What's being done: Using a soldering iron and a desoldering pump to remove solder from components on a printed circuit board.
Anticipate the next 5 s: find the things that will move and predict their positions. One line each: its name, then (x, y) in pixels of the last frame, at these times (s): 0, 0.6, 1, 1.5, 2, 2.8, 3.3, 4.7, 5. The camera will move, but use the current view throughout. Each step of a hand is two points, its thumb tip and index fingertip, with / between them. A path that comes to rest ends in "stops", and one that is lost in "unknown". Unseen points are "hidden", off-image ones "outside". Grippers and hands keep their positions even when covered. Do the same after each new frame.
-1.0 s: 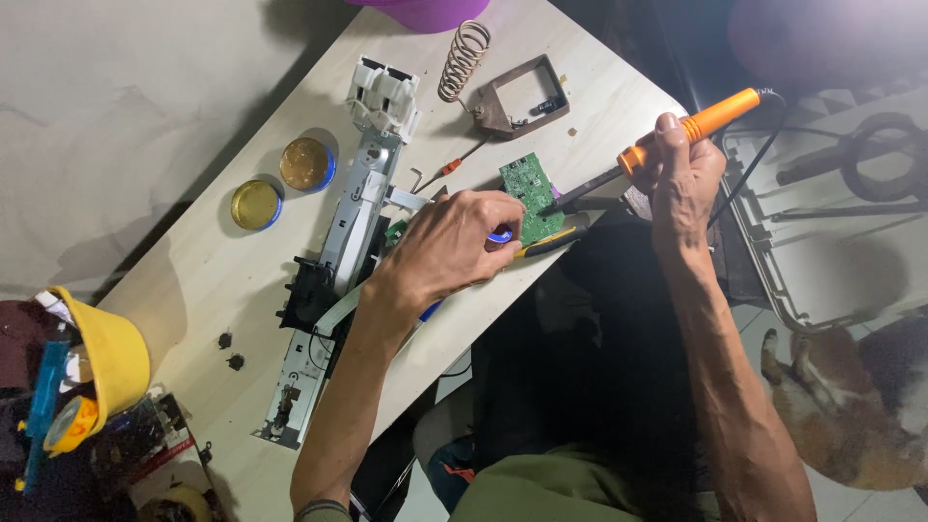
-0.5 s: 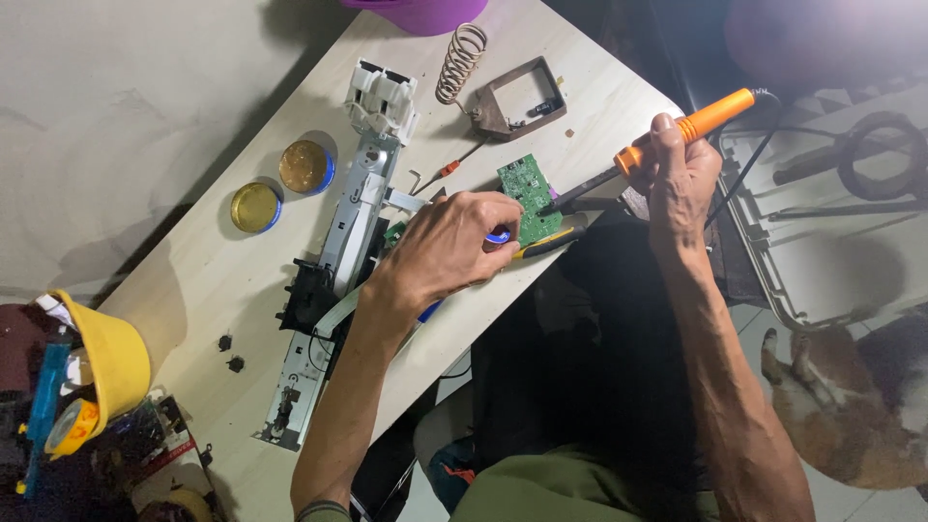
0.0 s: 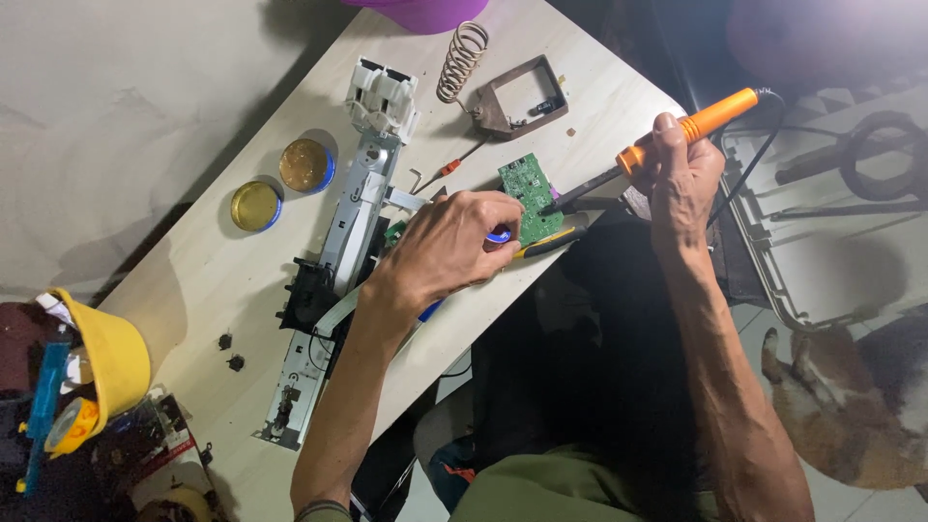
orange-handled soldering iron: (660, 142) (660, 143) (660, 143) (661, 143) (661, 145) (665, 149) (660, 146) (619, 320) (610, 320)
right hand: (664, 114)/(640, 144) (665, 115)/(643, 146) (661, 115)/(642, 146) (664, 115)/(643, 144) (662, 115)/(641, 145) (673, 118)/(643, 147) (667, 119)/(641, 147) (597, 315)/(611, 303) (590, 316)/(600, 307)

